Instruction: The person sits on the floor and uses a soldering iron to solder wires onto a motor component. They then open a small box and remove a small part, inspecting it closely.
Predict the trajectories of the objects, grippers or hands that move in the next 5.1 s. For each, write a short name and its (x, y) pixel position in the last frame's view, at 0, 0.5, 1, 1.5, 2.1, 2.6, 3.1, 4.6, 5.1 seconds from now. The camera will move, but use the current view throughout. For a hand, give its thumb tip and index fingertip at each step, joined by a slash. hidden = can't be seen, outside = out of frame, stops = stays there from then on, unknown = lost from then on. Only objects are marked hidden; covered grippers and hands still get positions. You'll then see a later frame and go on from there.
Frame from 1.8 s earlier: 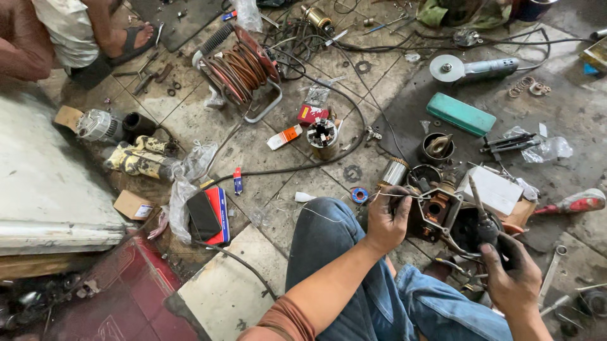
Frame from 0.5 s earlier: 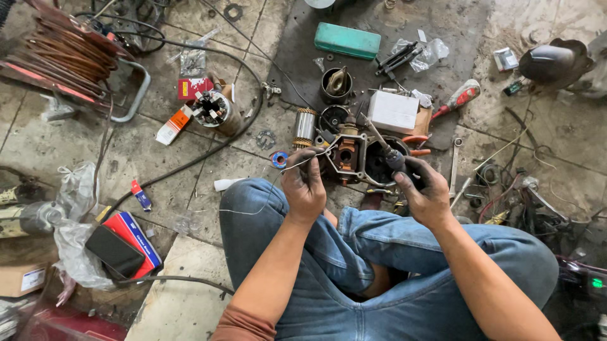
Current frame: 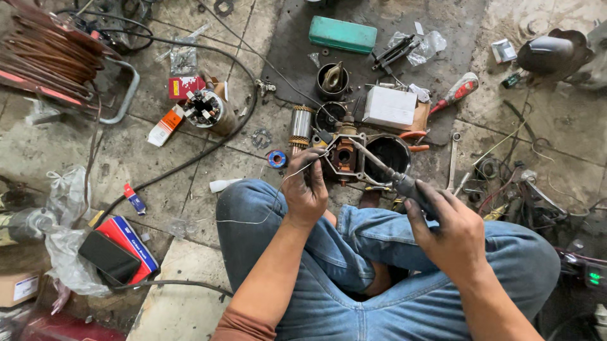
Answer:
soldering iron with dark handle: (403, 184) (409, 179) (417, 170) (413, 177) (407, 185) (413, 195) (406, 192) (400, 198) (395, 200)
length of silver solder wire: (281, 189) (286, 204) (298, 192) (295, 192) (295, 196) (298, 202) (306, 202) (309, 212) (310, 213)
starter motor housing with copper contacts: (349, 156) (361, 153) (365, 148) (363, 153) (363, 153) (371, 157) stops
left hand: (317, 160)/(315, 154) (334, 152)/(331, 145) (343, 148)/(339, 141) (339, 152)/(335, 146) (337, 157)/(333, 151) (340, 165)/(339, 160) (342, 165)/(340, 160) (348, 168)/(346, 163) (347, 168)/(346, 163)
right hand: (409, 203)/(419, 182) (415, 200)/(427, 182) (427, 189)/(437, 175) (419, 195)/(431, 181) (414, 201)/(425, 186) (418, 214)/(429, 194) (411, 212)/(421, 192) (402, 218)/(414, 199) (397, 220)/(407, 206)

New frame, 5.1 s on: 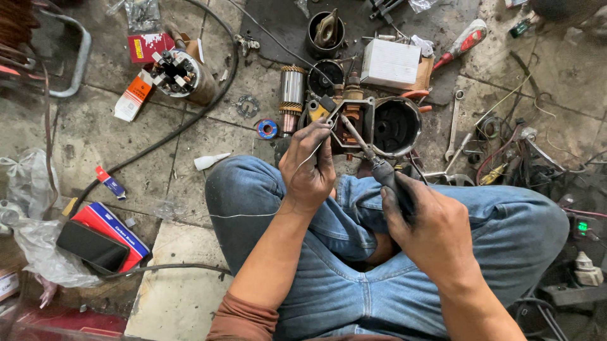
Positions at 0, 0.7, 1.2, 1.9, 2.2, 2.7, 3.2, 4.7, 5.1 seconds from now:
soldering iron with dark handle: (382, 170) (384, 171) (383, 173) (380, 171) (376, 171) (374, 172) (375, 171) (372, 173) (370, 172)
length of silver solder wire: (286, 189) (288, 189) (286, 192) (284, 190) (284, 190) (284, 190) (272, 179) (277, 179) (267, 178)
left hand: (327, 136)/(326, 130) (330, 134)/(329, 128) (328, 136)/(325, 130) (328, 135)/(325, 129) (326, 134)/(323, 127) (326, 132)/(323, 126) (313, 132)/(311, 124) (317, 135)/(315, 128) (308, 137)/(305, 130)
right hand: (384, 193)/(396, 177) (385, 194)/(401, 178) (382, 198)/(400, 179) (380, 195)/(396, 178) (376, 195)/(391, 179) (372, 195)/(387, 179) (374, 197)/(389, 179) (370, 196)/(384, 177) (369, 196)/(384, 177)

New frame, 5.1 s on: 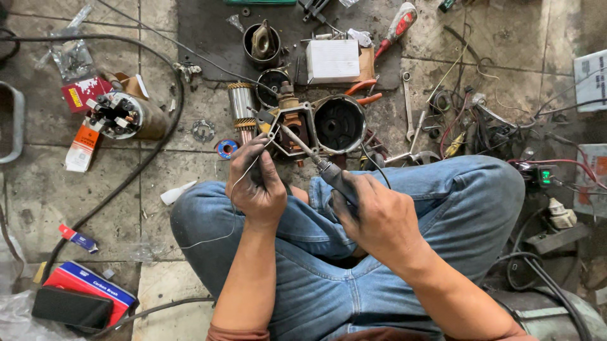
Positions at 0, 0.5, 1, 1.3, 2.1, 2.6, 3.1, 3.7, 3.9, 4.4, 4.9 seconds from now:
soldering iron with dark handle: (331, 172) (332, 172) (339, 168) (347, 163) (382, 116) (384, 109) (369, 116) (365, 128) stops
length of silver solder wire: (232, 201) (232, 201) (233, 200) (232, 201) (228, 196) (227, 195) (232, 195) (236, 206) (230, 204) (191, 191) (196, 130)
starter motor housing with copper contacts: (300, 130) (300, 129) (301, 128) (301, 130) (300, 132) (303, 133) (306, 133) (309, 137) stops
left hand: (264, 152)/(259, 146) (266, 152)/(262, 146) (266, 152)/(262, 146) (265, 154)/(261, 148) (262, 152)/(257, 147) (265, 151)/(258, 145) (269, 150)/(265, 144) (275, 154)/(269, 149) (268, 156)/(264, 151) (232, 157)/(230, 150) (329, 175)/(257, 114)
right hand: (335, 196)/(345, 174) (338, 194)/(348, 173) (343, 191)/(356, 166) (360, 183)/(369, 160) (404, 136)/(405, 103) (405, 122)/(402, 93) (393, 129)/(385, 99) (383, 137)/(378, 112) (381, 137)/(375, 114) (384, 141)/(379, 118) (383, 137)/(381, 116)

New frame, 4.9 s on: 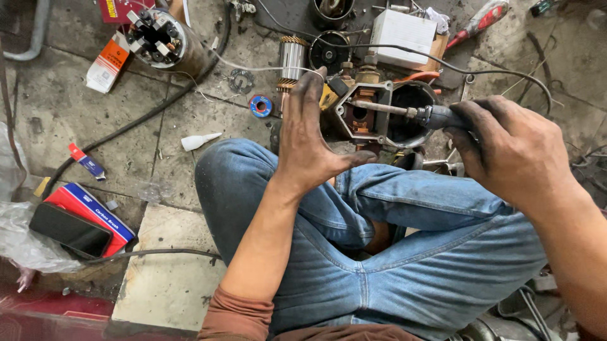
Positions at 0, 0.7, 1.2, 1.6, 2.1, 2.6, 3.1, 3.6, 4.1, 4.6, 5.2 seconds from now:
soldering iron with dark handle: (436, 117) (439, 119) (440, 124) (441, 122) (445, 121) (453, 117) (453, 116) (450, 115) stops
length of silver solder wire: (249, 69) (247, 91) stops
left hand: (377, 157)/(321, 68) (392, 153)/(325, 79) (388, 154)/(323, 83) (391, 154)/(326, 83) (393, 154)/(327, 84) (396, 158)/(330, 86) (395, 158)/(330, 87) (393, 159)/(325, 87) stops
right hand: (453, 132)/(461, 108) (453, 132)/(464, 107) (458, 136)/(467, 112) (462, 139)/(468, 109) (465, 136)/(474, 107) (470, 128)/(479, 106) (466, 126)/(476, 107) (467, 127)/(477, 105) stops

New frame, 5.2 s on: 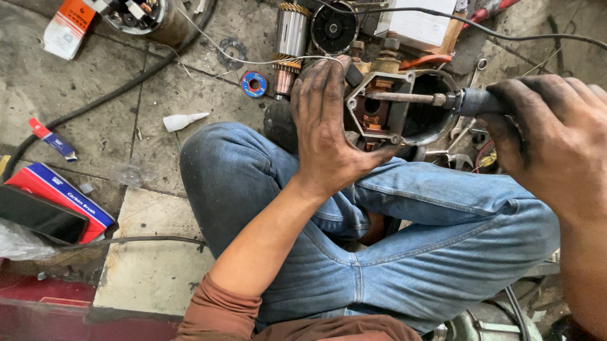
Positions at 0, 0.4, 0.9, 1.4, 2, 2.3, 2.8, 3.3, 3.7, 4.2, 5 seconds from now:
soldering iron with dark handle: (470, 101) (470, 101) (470, 102) (471, 102) (471, 102) (471, 102) (469, 103) (461, 103) (454, 103) stops
left hand: (404, 147)/(335, 62) (404, 147)/(335, 62) (403, 146)/(336, 63) (405, 147)/(337, 62) (404, 147)/(336, 62) (405, 147)/(337, 62) (403, 146)/(335, 63) (397, 145)/(336, 60) (389, 143)/(334, 58) (391, 151)/(335, 60) (391, 150)/(336, 61)
right hand: (486, 115)/(507, 90) (486, 114)/(505, 91) (486, 117)/(503, 92) (491, 116)/(506, 91) (490, 116)/(505, 91) (489, 116)/(505, 93) (485, 116)/(503, 92) (481, 119)/(496, 87) (467, 122)/(485, 86) (471, 126)/(484, 90) (472, 125)/(488, 93)

